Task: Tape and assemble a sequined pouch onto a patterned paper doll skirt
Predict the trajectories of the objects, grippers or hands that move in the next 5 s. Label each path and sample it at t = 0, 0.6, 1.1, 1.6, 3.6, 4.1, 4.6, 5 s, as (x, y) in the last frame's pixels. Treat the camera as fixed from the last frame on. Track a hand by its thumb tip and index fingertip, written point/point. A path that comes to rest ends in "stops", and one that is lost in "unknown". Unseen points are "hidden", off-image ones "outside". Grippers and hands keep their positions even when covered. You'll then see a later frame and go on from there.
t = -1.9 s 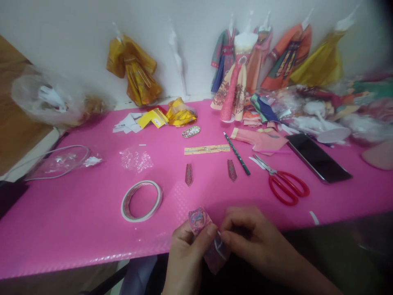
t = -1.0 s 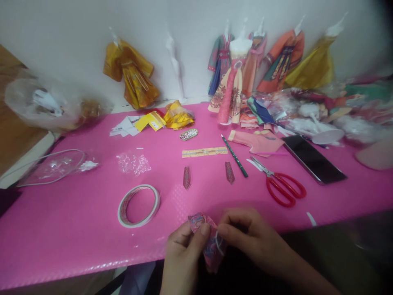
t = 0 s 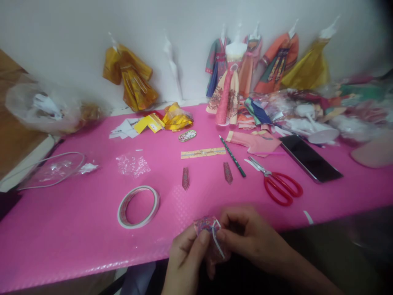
patterned paper skirt panel: (211, 238) (212, 241) (211, 238) (212, 239) (216, 225) stops
thin white tape backing strip: (217, 241) (217, 247) (217, 244) (217, 243) (220, 232) (220, 234) (220, 235) (220, 225)
left hand: (216, 229)/(217, 257) (222, 242)/(225, 252) unknown
right hand: (213, 239)/(222, 246) (215, 232)/(224, 241) (210, 231)/(223, 239) (210, 231)/(225, 241) (217, 222)/(221, 229) (214, 224)/(215, 233) (212, 223)/(213, 235) (210, 232)/(211, 241)

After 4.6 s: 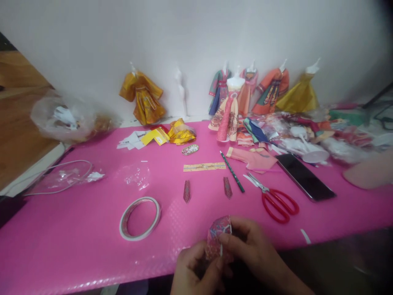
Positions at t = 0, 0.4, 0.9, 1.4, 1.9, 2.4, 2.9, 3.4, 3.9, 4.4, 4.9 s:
patterned paper skirt panel: (218, 238) (218, 238) (215, 240) (216, 239) (218, 243) (219, 244) (219, 245) (219, 245) (219, 246) (219, 245) (219, 241)
thin white tape backing strip: (221, 248) (221, 240) (219, 242) (219, 240) (220, 243) (222, 245) (222, 245) (222, 245) (222, 247) (222, 246) (222, 243)
right hand: (213, 236)/(213, 249) (211, 245)/(212, 254) (211, 252)/(214, 256) (212, 258)/(207, 250) (213, 263)/(209, 258) (216, 268)/(212, 265) (217, 269)/(212, 263) (218, 274)/(215, 267) (219, 275)/(217, 269) (218, 274)/(215, 267) (217, 268)/(213, 263)

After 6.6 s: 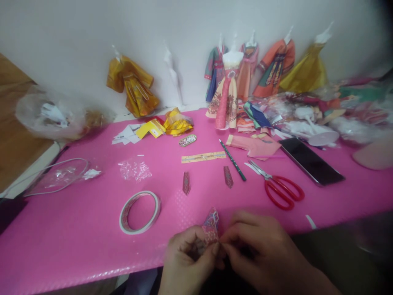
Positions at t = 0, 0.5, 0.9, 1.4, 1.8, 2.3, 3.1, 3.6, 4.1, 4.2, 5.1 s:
patterned paper skirt panel: (211, 229) (212, 230) (212, 229) (213, 230) (214, 231) (215, 240) (210, 234) (205, 205) (205, 208) (206, 210) (207, 191)
thin white tape backing strip: hidden hidden hidden hidden (223, 243) (226, 234) (234, 213) (209, 185) (208, 171) (214, 169) (222, 181)
left hand: (220, 243)/(216, 255) (222, 244)/(217, 261) (223, 243)/(218, 261) (227, 249)/(218, 269) (222, 248)/(222, 257) (212, 250)/(210, 254) (208, 256)/(206, 255) (209, 245)/(215, 226) (199, 238)/(208, 220) (196, 227)/(209, 210) (144, 230)/(147, 227)
right hand: (226, 243)/(223, 258) (227, 250)/(227, 266) (228, 248)/(225, 267) (227, 247)/(230, 258) (227, 248)/(229, 259) (230, 232)/(236, 242) (238, 210)/(242, 219) (213, 185)/(217, 190) (213, 171)/(216, 175) (218, 169)/(221, 175) (228, 181)/(230, 189)

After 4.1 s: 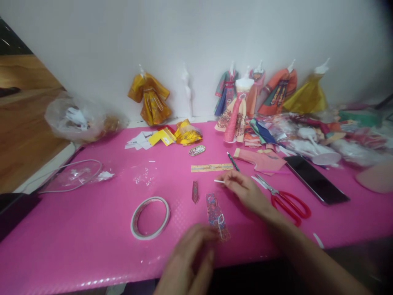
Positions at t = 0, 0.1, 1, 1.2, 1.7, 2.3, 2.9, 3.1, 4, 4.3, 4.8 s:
patterned paper skirt panel: (217, 217) (217, 219) (216, 199) stops
white tape roll: (150, 218) (150, 218) (150, 221) (141, 222) (111, 208) (109, 204) stops
thin white tape backing strip: (219, 181) (225, 180) (232, 192) (233, 193) (228, 194) (219, 202) hidden hidden hidden hidden hidden
left hand: (211, 247)/(220, 230) (207, 235)/(220, 219) (154, 236)/(158, 232) (142, 235)/(145, 240) (127, 206)/(128, 205) (201, 200)/(203, 202) (156, 176)/(159, 180) (116, 164)/(112, 157) (123, 155)/(119, 150) (179, 155)/(178, 148) (196, 150)/(194, 144)
right hand: (224, 181)/(227, 186) (229, 181)/(231, 187) (238, 193)/(240, 201) (238, 193)/(239, 201) (234, 194)/(236, 202) (229, 200)/(229, 206) (230, 199)/(226, 193) (229, 200)/(225, 195) (231, 196)/(227, 193) (233, 195)/(230, 193) (235, 192)/(231, 191)

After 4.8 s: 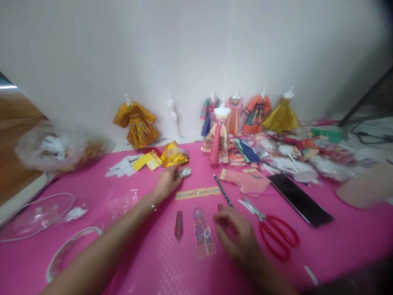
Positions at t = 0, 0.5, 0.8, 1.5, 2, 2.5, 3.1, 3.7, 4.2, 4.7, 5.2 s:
oval green sequin tray: (184, 173) (184, 188) (184, 210) (193, 248) (193, 248) (196, 250) (194, 253) (194, 253) (194, 254) (193, 261) (194, 257)
pink picker pen: hidden hidden hidden (239, 236) (234, 259) (236, 261) (233, 264) (232, 258) (232, 257) (229, 263) (237, 271)
left hand: (183, 174)/(182, 168) (178, 194)/(178, 176) (177, 216)/(177, 196) (184, 267)/(185, 244) (186, 269)/(184, 249) (186, 286)/(189, 260) (187, 290)/(194, 261) (182, 277)/(197, 260) (180, 273)/(193, 261) (185, 283)/(190, 274) (177, 292)/(196, 263)
right hand: (222, 224)/(217, 225) (251, 199)/(242, 196) (261, 192)/(252, 192) (243, 227)/(237, 213) (209, 272)/(214, 243) (208, 263)/(217, 250) (208, 268)/(214, 252) (208, 260)/(205, 239) (206, 276)/(211, 256) (206, 276)/(209, 262) (208, 277)/(214, 257)

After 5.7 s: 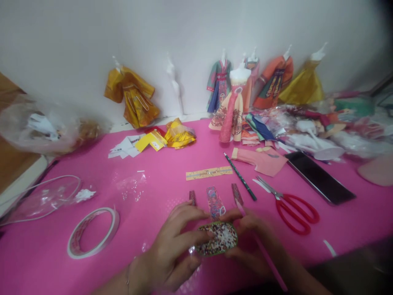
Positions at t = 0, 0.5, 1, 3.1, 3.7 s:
left hand: (197, 264)/(212, 237) (197, 272)/(212, 243) (198, 268)/(212, 240) (202, 266)/(213, 247) (213, 273)/(211, 221)

